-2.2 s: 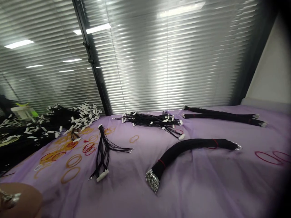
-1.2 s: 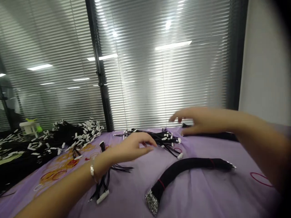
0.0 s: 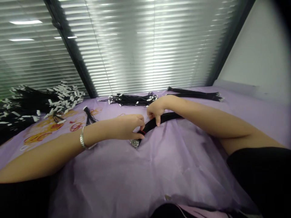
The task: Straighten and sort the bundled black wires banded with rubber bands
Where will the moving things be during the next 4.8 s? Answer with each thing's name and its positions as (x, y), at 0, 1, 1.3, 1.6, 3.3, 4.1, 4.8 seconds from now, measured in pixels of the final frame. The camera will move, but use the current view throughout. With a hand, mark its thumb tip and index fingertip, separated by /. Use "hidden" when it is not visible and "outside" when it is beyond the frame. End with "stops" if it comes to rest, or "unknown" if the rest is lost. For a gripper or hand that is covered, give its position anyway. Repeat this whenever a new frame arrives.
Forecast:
left hand: (143, 137)/(141, 134) (143, 129)/(143, 133) (143, 130)/(141, 132) (143, 129)/(141, 132) (144, 131)/(140, 132) (144, 130)/(142, 132) (144, 129)/(142, 131)

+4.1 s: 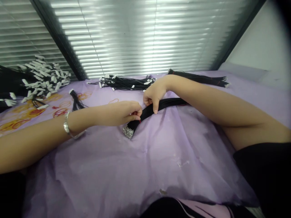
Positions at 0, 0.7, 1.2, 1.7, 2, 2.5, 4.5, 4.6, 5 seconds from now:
thick black wire bundle with red rubber bands: (161, 104) (160, 104) (161, 104) (160, 104) (159, 104) (160, 104) (158, 106) (157, 106) (148, 109)
left hand: (139, 118)/(137, 120) (139, 116)/(137, 119) (141, 115)/(138, 118) (138, 120)/(138, 121) (139, 119)/(137, 120) (138, 119)/(135, 122) (131, 120)/(134, 124) (131, 128)/(128, 130) (132, 127)/(121, 119)

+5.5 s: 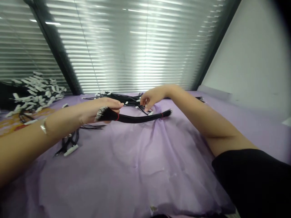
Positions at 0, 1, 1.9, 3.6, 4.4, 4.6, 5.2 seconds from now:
thick black wire bundle with red rubber bands: (138, 122) (136, 116) (145, 101) (141, 108) stops

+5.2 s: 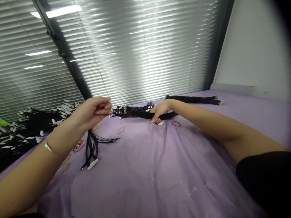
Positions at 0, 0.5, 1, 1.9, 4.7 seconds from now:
thick black wire bundle with red rubber bands: (149, 116) (149, 114) (150, 114) (150, 113) (150, 128)
left hand: (111, 99)/(104, 108) (107, 97)/(100, 107) (108, 100)/(99, 111) (109, 101)/(100, 114) (125, 139)/(120, 148)
right hand: (153, 125)/(156, 121) (154, 123)/(155, 120) (155, 122)/(157, 120) (157, 121)/(158, 120) (158, 130)/(155, 129)

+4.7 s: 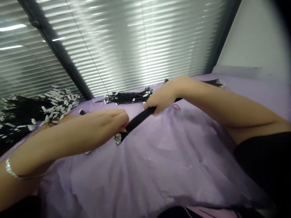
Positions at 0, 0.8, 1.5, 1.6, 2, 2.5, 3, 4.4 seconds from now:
thick black wire bundle with red rubber bands: (148, 112) (153, 113) (148, 87) (149, 85) (151, 88) (153, 102) (153, 105) (152, 107)
left hand: (121, 124)/(116, 133) (130, 122)/(127, 124) (139, 106)/(135, 114) (138, 104)/(135, 113) (134, 103)/(136, 108) (139, 126)/(138, 122) (139, 122)/(139, 122) (141, 125)/(139, 125)
right hand: (156, 115)/(153, 114) (161, 114)/(162, 113) (152, 89)/(150, 89) (153, 89)/(151, 87) (155, 92)/(152, 92) (158, 106)/(153, 108) (157, 108)/(153, 110) (157, 109)/(156, 110)

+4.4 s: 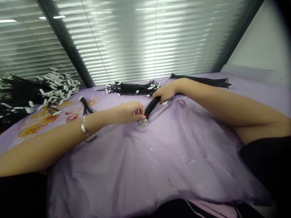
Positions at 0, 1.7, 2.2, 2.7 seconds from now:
left hand: (145, 117)/(143, 117) (146, 115)/(140, 119) (144, 106)/(132, 113) (136, 96)/(124, 109)

